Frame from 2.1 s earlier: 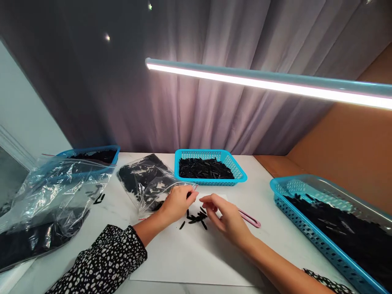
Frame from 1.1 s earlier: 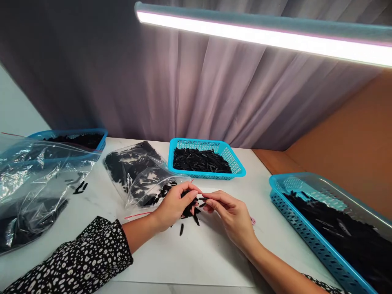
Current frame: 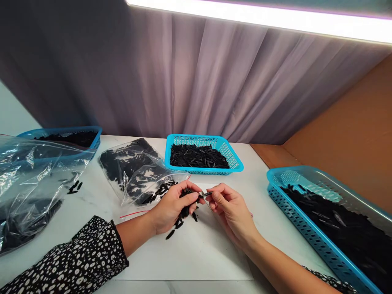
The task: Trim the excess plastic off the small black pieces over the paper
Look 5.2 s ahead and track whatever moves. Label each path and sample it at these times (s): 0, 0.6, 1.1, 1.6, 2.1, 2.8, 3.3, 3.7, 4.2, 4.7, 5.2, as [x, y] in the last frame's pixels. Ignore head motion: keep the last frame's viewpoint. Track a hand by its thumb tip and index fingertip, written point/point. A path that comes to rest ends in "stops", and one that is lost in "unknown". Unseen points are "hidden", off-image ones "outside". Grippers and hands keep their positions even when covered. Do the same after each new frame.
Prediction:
left hand: [203, 193]/[199, 193] [202, 193]/[197, 193] [202, 191]/[197, 192] [201, 192]/[196, 192] [203, 196]/[197, 191] [205, 196]/[196, 198] [206, 199]/[196, 202] [207, 203]/[199, 197] [205, 198]/[200, 194] [203, 193]/[197, 193] [203, 195]/[197, 192]
right hand: [212, 189]/[209, 194] [211, 190]/[209, 193] [215, 185]/[213, 193] [204, 196]/[199, 193] [206, 193]/[202, 189] [211, 188]/[210, 200] [208, 195]/[203, 192] [205, 193]/[200, 189] [208, 190]/[201, 188] [216, 184]/[211, 189] [204, 193]/[200, 193]

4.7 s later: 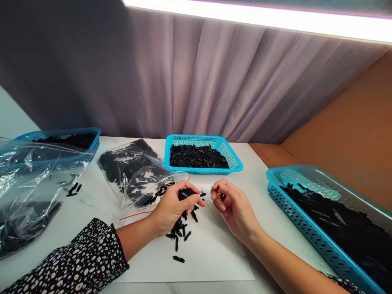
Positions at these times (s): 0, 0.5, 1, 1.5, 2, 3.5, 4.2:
right hand: [216, 184]/[211, 190] [204, 194]/[201, 194] [208, 189]/[205, 192] [214, 185]/[215, 197] [201, 196]/[202, 203] [206, 192]/[204, 191] [201, 194]/[202, 201]

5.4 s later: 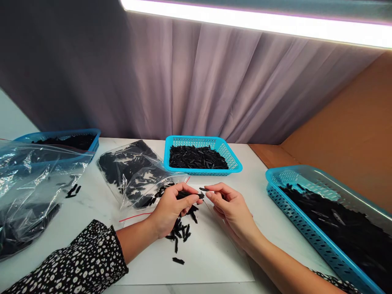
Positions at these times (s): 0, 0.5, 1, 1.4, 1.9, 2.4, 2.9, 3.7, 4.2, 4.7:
left hand: [201, 195]/[196, 195] [200, 195]/[198, 194] [201, 194]/[195, 197] [203, 196]/[197, 195] [202, 196]/[196, 198] [203, 197]/[197, 198] [202, 197]/[202, 195] [201, 193]/[202, 193] [202, 199]/[203, 188] [202, 195]/[196, 196]
right hand: [206, 191]/[204, 190] [209, 187]/[209, 200] [209, 187]/[214, 199] [207, 189]/[203, 188] [208, 190]/[203, 189] [206, 188]/[208, 202] [209, 186]/[214, 202] [210, 187]/[204, 187] [214, 183]/[216, 198] [201, 192]/[201, 204]

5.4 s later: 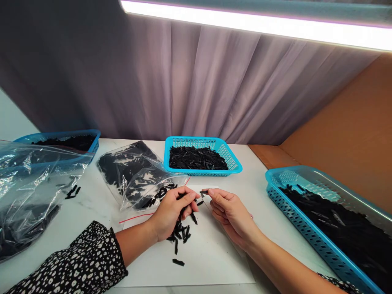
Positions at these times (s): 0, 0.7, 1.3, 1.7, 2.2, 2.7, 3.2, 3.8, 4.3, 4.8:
long clear plastic strip: hidden [224, 230] [230, 238] [254, 220] [303, 249] [252, 260] [244, 262] [252, 256] [253, 254] [250, 258]
left hand: [199, 191]/[199, 198] [201, 196]/[195, 205] [200, 200]/[195, 208] [201, 201]/[195, 208] [203, 204]/[196, 210] [204, 207]/[198, 214] [205, 207]/[198, 213] [206, 204]/[199, 211] stops
right hand: [207, 189]/[201, 193] [213, 161]/[210, 168] [212, 213]/[215, 210] [233, 197]/[218, 187] [231, 211]/[216, 202] [218, 226]/[215, 231] [217, 224]/[211, 232] [224, 214]/[218, 218] [223, 220]/[219, 225] [221, 221]/[215, 227]

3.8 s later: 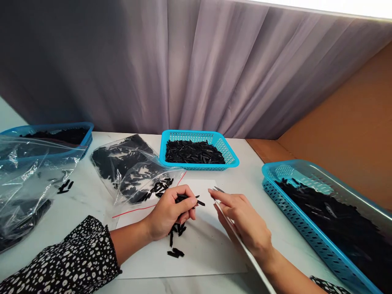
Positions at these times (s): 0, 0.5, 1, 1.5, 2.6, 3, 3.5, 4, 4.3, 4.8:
handful of small black plastic pieces: [182, 199] [180, 199] [181, 200] [182, 205] [180, 202] [182, 205] [182, 200] [183, 207] [185, 212] [183, 204]
long clear plastic strip: [245, 249] [246, 247] [243, 251] [239, 244] [223, 246] stops
left hand: [200, 198]/[194, 206] [198, 197]/[191, 204] [199, 198]/[192, 206] [196, 193]/[191, 202] [195, 190]/[192, 202] [196, 191]/[193, 204] [200, 195]/[195, 204] [200, 200]/[196, 210] [199, 204]/[197, 216] [202, 200]/[197, 210]
right hand: [218, 208]/[212, 212] [217, 214]/[214, 219] [216, 215]/[209, 221] [216, 200]/[210, 206] [198, 200]/[194, 196] [200, 198]/[199, 198] [201, 199]/[203, 197] [203, 201]/[204, 205] [201, 201]/[202, 205] [203, 204]/[209, 209]

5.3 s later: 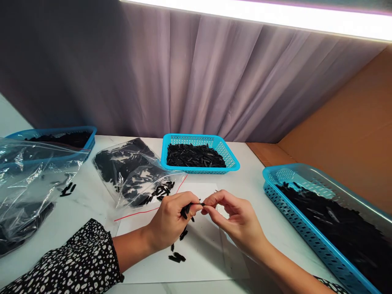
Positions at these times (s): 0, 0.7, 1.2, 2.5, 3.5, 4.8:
handful of small black plastic pieces: [186, 211] [189, 223] [189, 226] [184, 205] [188, 205] [185, 204]
left hand: [202, 204]/[199, 213] [200, 214]/[205, 225] [204, 220]/[208, 230] [194, 187]/[194, 199] [196, 191]/[200, 179] [193, 185]/[197, 197]
right hand: [205, 206]/[207, 210] [205, 214]/[209, 218] [206, 226]/[211, 223] [203, 193]/[199, 188] [198, 195]/[195, 198] [206, 188]/[207, 200]

